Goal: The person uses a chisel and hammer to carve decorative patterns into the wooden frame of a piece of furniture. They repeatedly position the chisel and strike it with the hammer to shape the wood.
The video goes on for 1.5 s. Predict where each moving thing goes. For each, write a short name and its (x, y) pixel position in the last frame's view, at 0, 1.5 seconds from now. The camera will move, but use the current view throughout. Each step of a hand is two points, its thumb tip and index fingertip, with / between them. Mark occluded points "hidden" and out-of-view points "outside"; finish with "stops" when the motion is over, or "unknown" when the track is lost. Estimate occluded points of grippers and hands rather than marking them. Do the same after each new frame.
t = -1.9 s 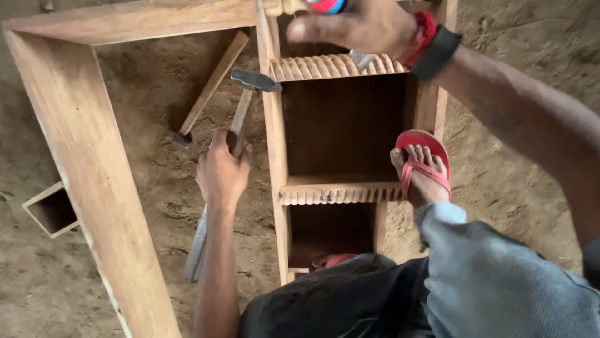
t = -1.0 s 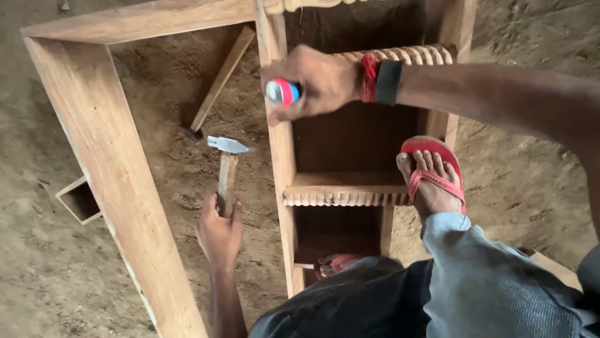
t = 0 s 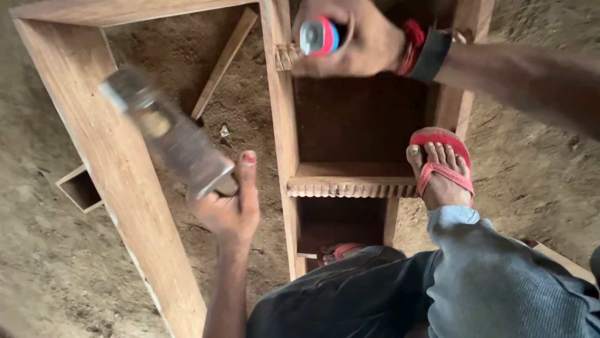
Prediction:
steel hammer with long wooden handle: (187, 150) (280, 120)
chisel with red and blue handle: (323, 38) (330, 61)
left hand: (247, 159)/(232, 165) (278, 147)/(266, 138)
right hand: (308, 87)/(315, 66) (410, 161)/(415, 144)

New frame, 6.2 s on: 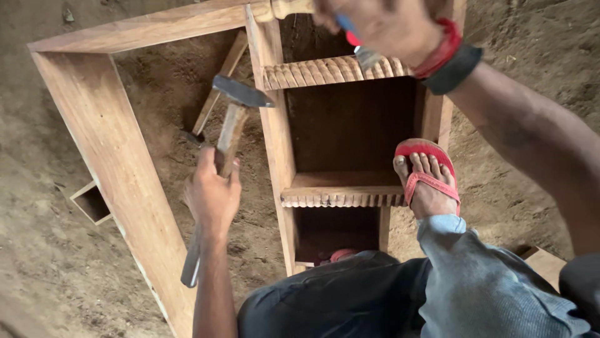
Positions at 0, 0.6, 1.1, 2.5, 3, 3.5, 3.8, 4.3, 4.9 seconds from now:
steel hammer with long wooden handle: (228, 143) (199, 165) (201, 166) (203, 195) (271, 162) (226, 165) (237, 163) (248, 158) (268, 146)
chisel with red and blue handle: (353, 36) (327, 100) (327, 96) (324, 102) (335, 97) (429, 7) (434, 27) (441, 32) (444, 35)
left hand: (236, 160)/(222, 162) (217, 184)/(202, 188) (218, 184)/(204, 186) (247, 185)/(243, 188) (266, 177)/(257, 170) (242, 174)/(232, 178) (250, 172)/(240, 174) (256, 171)/(246, 177) (272, 160)/(260, 160)
right hand: (333, 47)/(335, 12) (265, 152)/(281, 128) (277, 139)/(279, 120) (291, 136)/(294, 116) (304, 132)/(312, 109) outside/(465, 5) outside/(469, 9) outside/(485, 16) outside/(483, 19)

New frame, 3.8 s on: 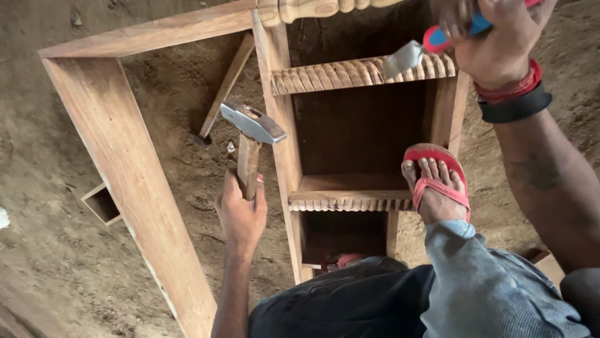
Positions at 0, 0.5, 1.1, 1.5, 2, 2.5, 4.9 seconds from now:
steel hammer with long wooden handle: (247, 169) (258, 164) (278, 152) (291, 129) (372, 52) (389, 70) (406, 64)
chisel with red and blue handle: (448, 36) (454, 40) (457, 42) (447, 44) (488, 45) (496, 51) hidden
left hand: (260, 177)/(250, 180) (265, 176)/(256, 182) (282, 166)/(270, 166) (294, 148)/(280, 145) (453, 7)/outside (465, 29)/outside (478, 28)/outside
right hand: outside/(485, 18) outside/(501, 24) outside/(498, 26) (477, 1)/(474, 18) outside/(502, 10) (508, 11)/outside outside

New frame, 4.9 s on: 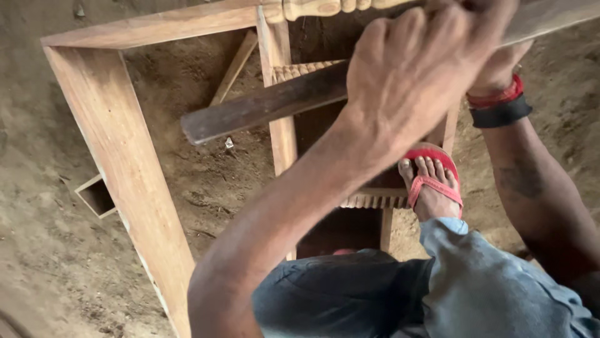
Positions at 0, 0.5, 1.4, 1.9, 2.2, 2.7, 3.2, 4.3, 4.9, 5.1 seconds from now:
steel hammer with long wooden handle: (412, 61) (285, 88) (221, 166) (211, 169) (212, 171) (230, 203) (272, 178) (272, 172) (274, 163) (255, 165)
chisel with red and blue handle: hidden (437, 3) (336, 120) (338, 111) (334, 100) (334, 107) (336, 109) (351, 109) (355, 106) (435, 54)
left hand: (481, 29)/outside (275, 100)/(271, 100) (235, 180)/(218, 183) (228, 188)/(214, 192) (228, 189)/(214, 192) (252, 193)/(250, 200) (277, 186)/(271, 191) (269, 180)/(262, 180) (271, 177)/(263, 167) (267, 176)/(254, 170)
right hand: outside outside (281, 176)/(294, 153) (277, 150)/(295, 141) (277, 127)/(282, 116) (281, 141)/(286, 128) (283, 146)/(288, 133) (313, 143)/(322, 126) (319, 138)/(322, 120) (395, 80)/(406, 67)

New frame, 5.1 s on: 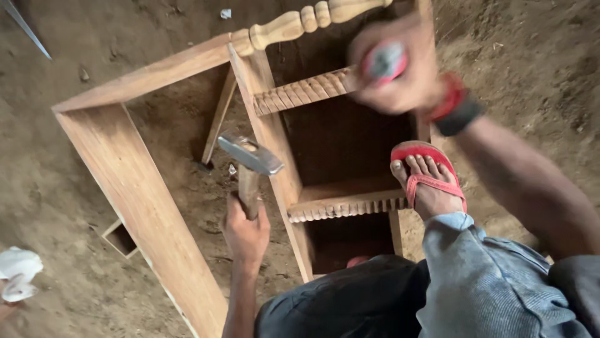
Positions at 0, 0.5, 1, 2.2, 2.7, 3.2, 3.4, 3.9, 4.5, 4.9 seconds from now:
steel hammer with long wooden handle: (248, 190) (255, 186) (265, 179) (354, 76) (370, 84) (243, 165) (228, 184) (222, 202) (231, 197) (233, 200)
chisel with red and blue handle: (382, 64) (430, 51) (422, 60) (459, 46) (444, 49) (387, 38) (334, 76) (335, 115) (330, 123) (326, 109)
left hand: (261, 199)/(248, 195) (266, 193)/(256, 195) (274, 192)/(265, 196) (404, 49)/outside (355, 76)/(362, 53) (256, 179)/(240, 187) (245, 199)/(230, 205) (243, 215)/(231, 214) (249, 211)/(235, 214) (251, 213)/(237, 217)
right hand: (350, 94)/(360, 80) (450, 24)/(450, 12) (444, 39)/(446, 37) (437, 23)/outside (440, 23)/(439, 4) (391, 12)/(378, 17) (307, 98)/(305, 77) (277, 163)/(286, 142) (287, 161)/(277, 149) (279, 143)/(279, 132)

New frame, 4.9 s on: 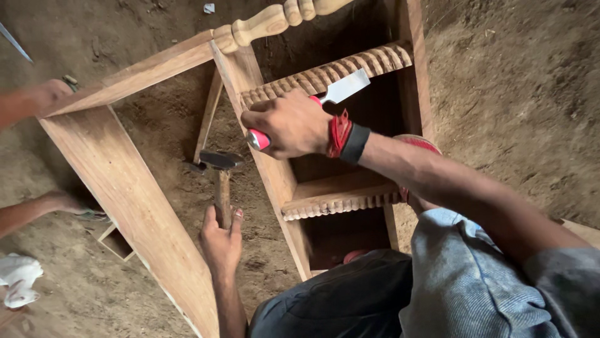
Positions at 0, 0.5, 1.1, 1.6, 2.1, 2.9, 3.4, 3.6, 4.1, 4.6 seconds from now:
steel hammer with long wooden handle: (222, 199) (221, 217) (267, 198) (241, 210) (219, 209) (264, 183) (252, 190) (231, 194) (244, 174) (249, 168)
chisel with red and blue handle: (311, 104) (314, 112) (314, 116) (316, 113) (319, 117) (325, 113) (331, 109) (453, 54) (453, 26) (462, 31)
left hand: (240, 212)/(227, 216) (244, 207)/(239, 218) (271, 200)/(268, 203) (263, 200)/(259, 206) (248, 190)/(244, 193) (254, 198)/(249, 197) (258, 198)/(244, 190) (245, 198)/(234, 200) (255, 181)/(245, 182) (261, 176)/(253, 176)
right hand: (265, 141)/(264, 129) (273, 153)/(268, 137) (274, 161)/(269, 142) (283, 158)/(273, 137) (288, 149)/(290, 137) (299, 152)/(298, 133) (322, 122)/(321, 100) (453, 53)/(448, 25) outside outside/(513, 14)

